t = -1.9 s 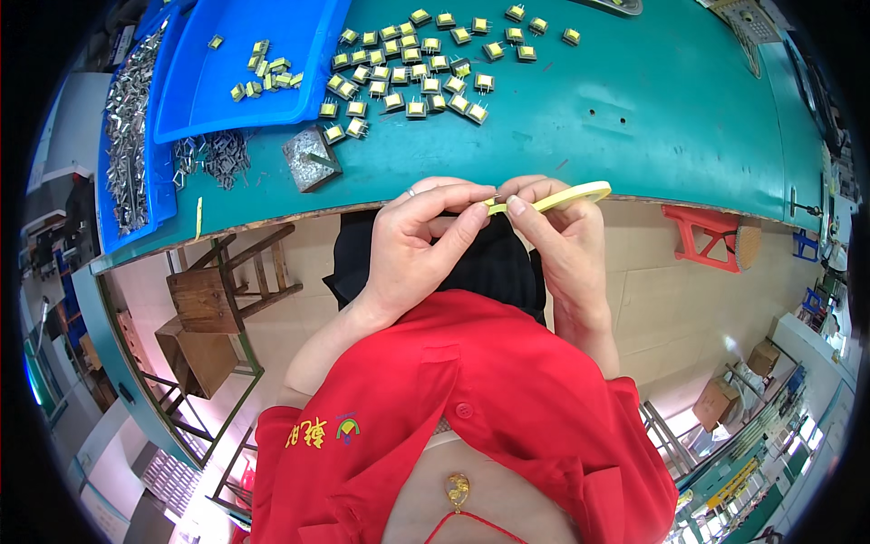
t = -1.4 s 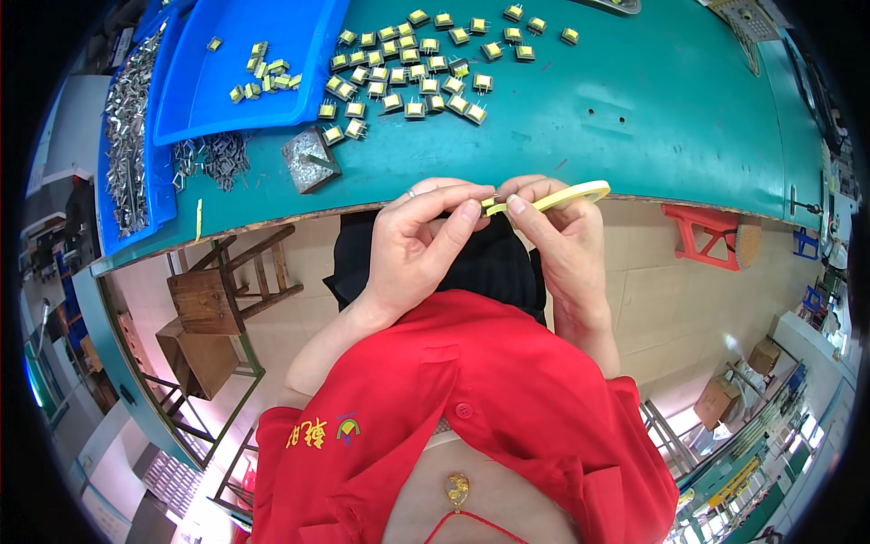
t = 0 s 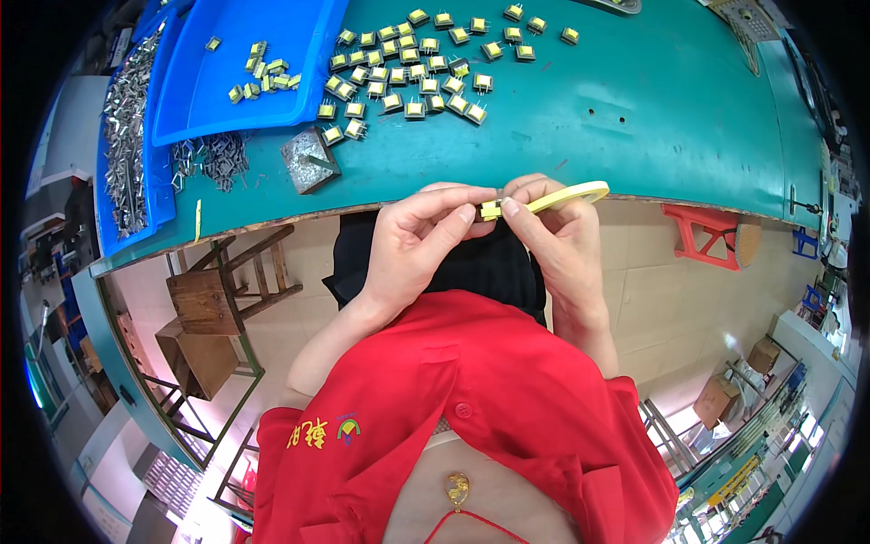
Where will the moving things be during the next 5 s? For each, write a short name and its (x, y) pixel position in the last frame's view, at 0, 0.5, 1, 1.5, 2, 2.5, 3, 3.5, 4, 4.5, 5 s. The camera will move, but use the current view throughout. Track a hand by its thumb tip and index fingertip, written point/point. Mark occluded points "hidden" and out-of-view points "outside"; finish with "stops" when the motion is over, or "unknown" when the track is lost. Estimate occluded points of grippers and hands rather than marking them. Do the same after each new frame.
yellow tape roll: (567, 196) (578, 207) (571, 207) (565, 204) (563, 206) (576, 217) (569, 214) (564, 211) (581, 222) (575, 222) (567, 217)
small yellow and black transformer: (489, 209) (487, 205) (485, 232) (485, 227) (487, 215) (479, 231) (481, 237) (484, 217) (481, 230) (481, 237) (486, 222)
left hand: (474, 211)/(489, 191) (473, 212)/(481, 188) (465, 234)/(487, 210) (461, 230)/(480, 208) (467, 218)/(484, 194) (458, 233)/(474, 205) (462, 245)/(478, 217) (472, 225)/(488, 195) (463, 235)/(478, 201) (463, 241)/(477, 208) (464, 229)/(479, 199)
right hand: (506, 206)/(509, 210) (515, 202)/(511, 206) (512, 215)/(509, 207) (506, 209)/(500, 205) (501, 204)/(502, 193) (508, 214)/(507, 191) (503, 210)/(498, 191) (506, 201)/(496, 185) (522, 213)/(511, 187) (505, 214)/(506, 190) (504, 205)/(500, 184)

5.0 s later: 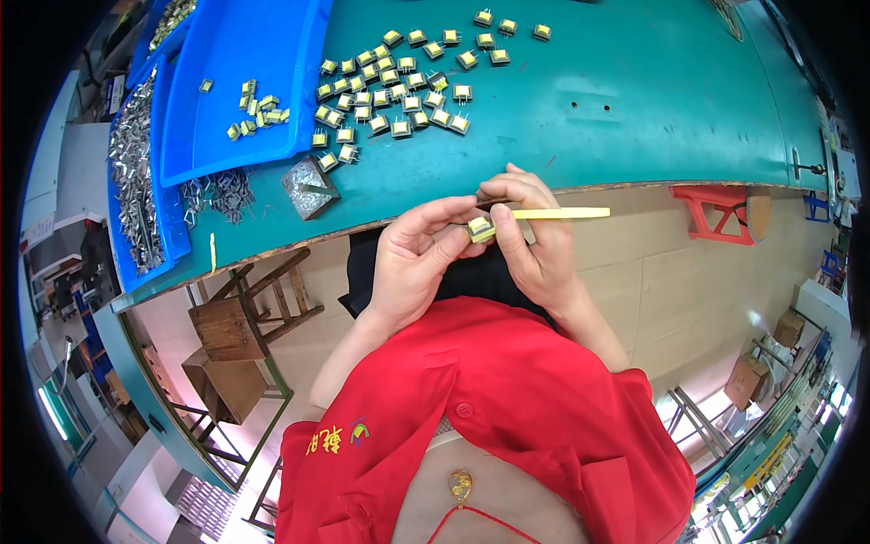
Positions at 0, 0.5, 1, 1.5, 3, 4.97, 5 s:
right hand: (497, 210)/(490, 189) (512, 218)/(495, 192) (502, 217)/(490, 186) (496, 215)/(485, 185) (500, 216)/(486, 182) (511, 229)/(489, 186) (512, 231)/(488, 189)

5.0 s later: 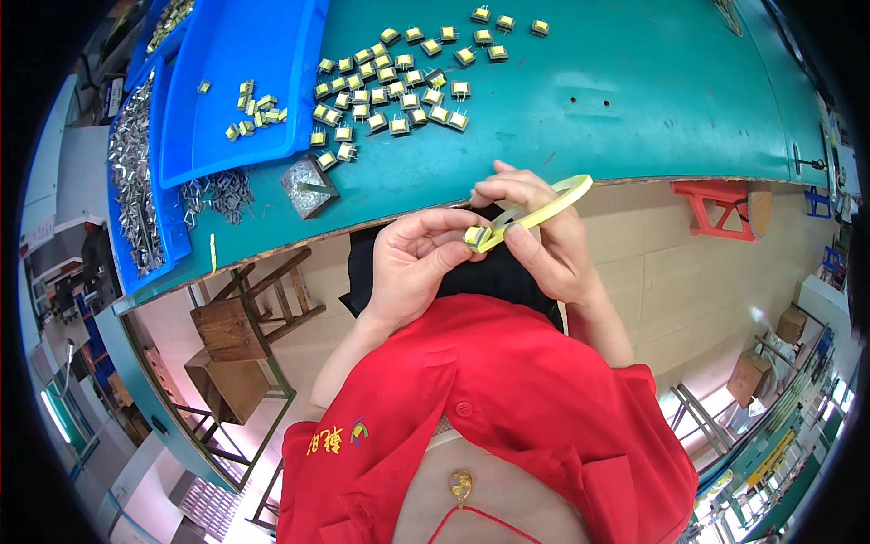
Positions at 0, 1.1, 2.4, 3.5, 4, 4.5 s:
yellow tape roll: (544, 205) (554, 201) (549, 191) (530, 196) (442, 172) (411, 143)
small yellow and black transformer: (477, 238) (479, 239) (478, 232) (437, 232) (349, 236) (326, 200)
left hand: (461, 246)/(470, 214) (468, 254)/(477, 223) (463, 241)/(468, 215) (438, 241)/(431, 216) (356, 242)/(345, 216) (333, 205)/(326, 182)
right hand: (512, 228)/(487, 185) (501, 214)/(480, 180) (499, 210)/(480, 170) (479, 198)/(471, 188) (390, 195)/(399, 191) (358, 160)/(373, 159)

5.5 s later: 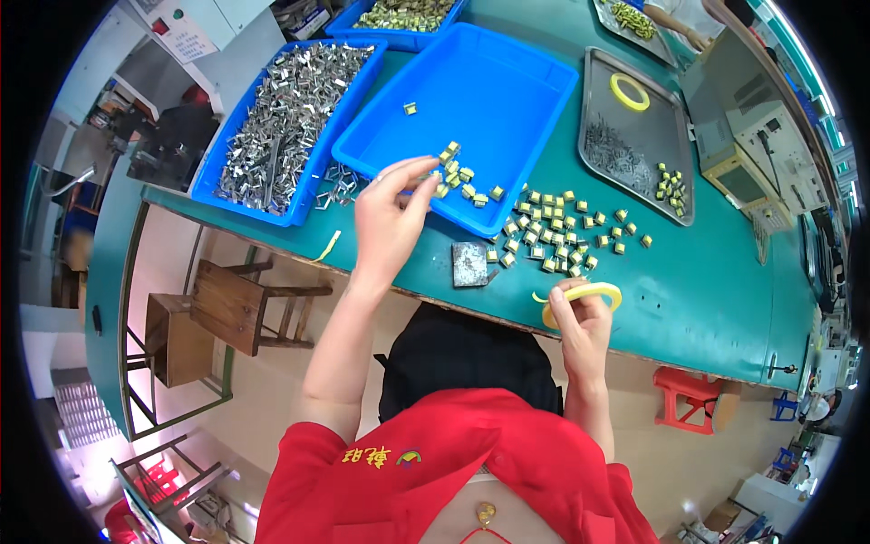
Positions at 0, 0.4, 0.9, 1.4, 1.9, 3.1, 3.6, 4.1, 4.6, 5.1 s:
yellow tape roll: (582, 303) (596, 352) (595, 412) (586, 405) (618, 381) (610, 342) (600, 326) (588, 339) stops
small yellow and black transformer: (436, 175) (448, 188) stops
small yellow and black transformer: (575, 271) (575, 271) (575, 271) (575, 271) (575, 271) (548, 328) (543, 319) (549, 333) (551, 337) (551, 341)
left hand: (432, 178)/(433, 160) (514, 348)/(519, 332) (530, 398)/(530, 397) (526, 404)/(522, 404) (561, 307)/(579, 289) (541, 336)/(551, 316) (534, 329)/(542, 309) (536, 343)/(548, 321) (537, 347)/(552, 326) (538, 351)/(554, 331)
right hand: (555, 293)/(554, 294) (553, 343)/(558, 342) (556, 403)/(560, 389) (544, 408)/(545, 404) (595, 368)/(590, 365) (589, 336)/(587, 336) (581, 324)/(576, 323) (570, 337)/(566, 336) (565, 340)/(562, 339) (564, 342)/(562, 341)

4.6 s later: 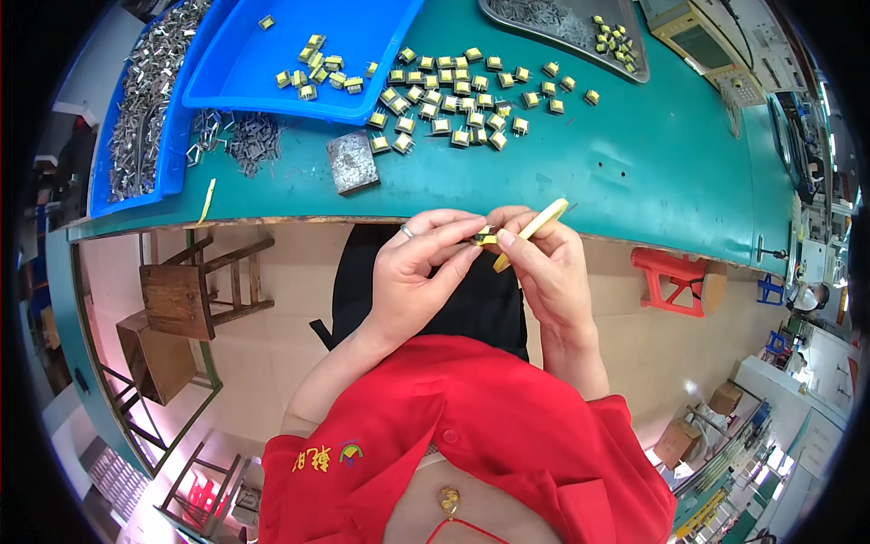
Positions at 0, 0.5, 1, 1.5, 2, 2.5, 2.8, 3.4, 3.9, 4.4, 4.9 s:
yellow tape roll: (531, 233) (533, 235) (535, 235) (540, 235) (545, 236) (558, 239) stops
small yellow and black transformer: (485, 237) (488, 242) (489, 244) (488, 242) (486, 242) (481, 252) (477, 255) (481, 255) (484, 250) (481, 262) (483, 267)
left hand: (469, 252)/(481, 222) (472, 257)/(485, 228) (481, 265)/(488, 231) (474, 243)/(487, 227) (477, 247)/(481, 225) (458, 251)/(475, 230) (452, 255)/(470, 234) (456, 256)/(472, 234) (465, 254)/(477, 229) (460, 263)/(476, 238) (463, 269)/(479, 244)
right hand: (504, 238)/(500, 237) (504, 240)/(501, 240) (505, 242)/(502, 241) (502, 242)/(502, 237) (515, 237)/(504, 243) (512, 247)/(513, 240) (507, 247)/(510, 240) (506, 243)/(509, 239) (498, 243)/(506, 239) (514, 252)/(509, 233) (509, 249)/(507, 230)

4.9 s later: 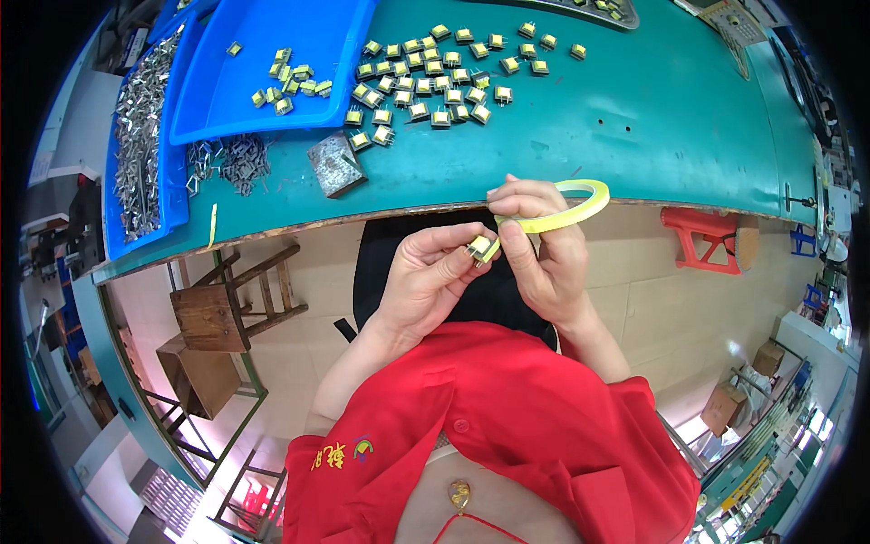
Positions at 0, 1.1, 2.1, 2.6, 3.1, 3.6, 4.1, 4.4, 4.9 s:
small yellow and black transformer: (481, 249) (471, 246) (480, 233) (469, 239) (472, 234) (474, 229) (473, 243) stops

